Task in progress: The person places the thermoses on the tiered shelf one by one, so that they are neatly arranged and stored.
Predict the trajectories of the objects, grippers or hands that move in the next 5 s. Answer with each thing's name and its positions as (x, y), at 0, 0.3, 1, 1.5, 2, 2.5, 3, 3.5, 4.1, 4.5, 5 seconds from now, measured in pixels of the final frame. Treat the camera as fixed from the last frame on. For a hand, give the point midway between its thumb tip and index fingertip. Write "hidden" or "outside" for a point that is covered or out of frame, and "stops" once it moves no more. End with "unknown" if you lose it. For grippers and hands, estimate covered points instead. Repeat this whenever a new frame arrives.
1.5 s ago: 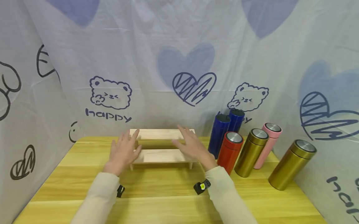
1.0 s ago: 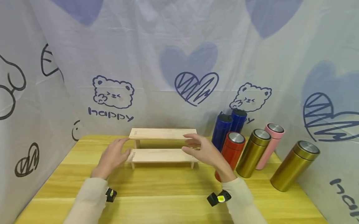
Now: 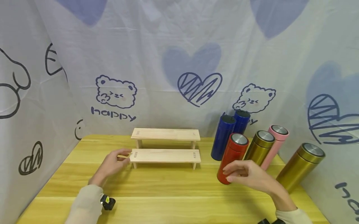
red thermos: (232, 158) (232, 158) (232, 158) (232, 158) (232, 158) (232, 158) (232, 158) (231, 159) (231, 155) (230, 152) (227, 148)
right hand: (222, 171) (233, 171) (235, 167) (230, 164) (228, 161) (228, 161) (227, 162) (227, 162) (226, 159) (225, 156) (222, 153)

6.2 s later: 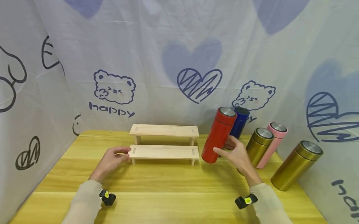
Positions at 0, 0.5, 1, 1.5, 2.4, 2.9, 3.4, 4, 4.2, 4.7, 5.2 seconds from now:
red thermos: (219, 135) (213, 129) (207, 124) (201, 118) (189, 112) (183, 110) (178, 109) (168, 108) (164, 108) (157, 107) (153, 106)
right hand: (214, 141) (209, 135) (204, 130) (198, 124) (187, 119) (182, 118) (177, 117) (169, 115) (164, 115) (159, 113) (155, 112)

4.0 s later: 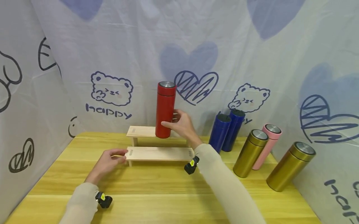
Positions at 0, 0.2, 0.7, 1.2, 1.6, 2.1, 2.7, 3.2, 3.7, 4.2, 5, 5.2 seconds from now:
red thermos: (165, 110) (161, 109) (154, 108) (150, 108) (148, 108) (143, 108) stops
right hand: (166, 117) (162, 117) (156, 114) (152, 114) (149, 115) (146, 114) (145, 115) (145, 114) (146, 114) (150, 116) (170, 121) (180, 124)

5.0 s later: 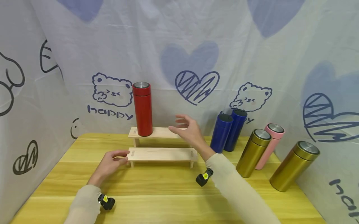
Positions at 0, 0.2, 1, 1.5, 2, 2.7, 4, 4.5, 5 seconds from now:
right hand: (171, 121) (181, 124) (202, 138) (214, 141) (218, 144) (219, 145) (215, 145) stops

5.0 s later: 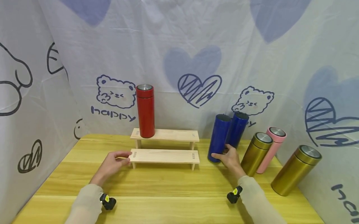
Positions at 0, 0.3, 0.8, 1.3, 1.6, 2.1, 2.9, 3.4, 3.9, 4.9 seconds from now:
blue thermos: (219, 138) (219, 135) (216, 130) (215, 125) (210, 123) (208, 119) (196, 112) (187, 110) (182, 110) (174, 110)
right hand: (215, 147) (214, 145) (212, 140) (210, 137) (207, 135) (204, 131) (194, 125) (186, 124) (180, 124) (174, 123)

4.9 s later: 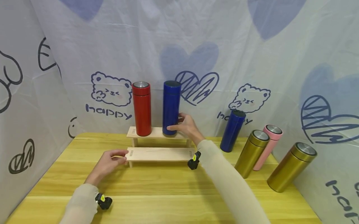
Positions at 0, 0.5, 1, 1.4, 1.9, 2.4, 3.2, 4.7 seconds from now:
right hand: (171, 122) (169, 122) (168, 123) (167, 123) (167, 123) (167, 123) (171, 122) (199, 140)

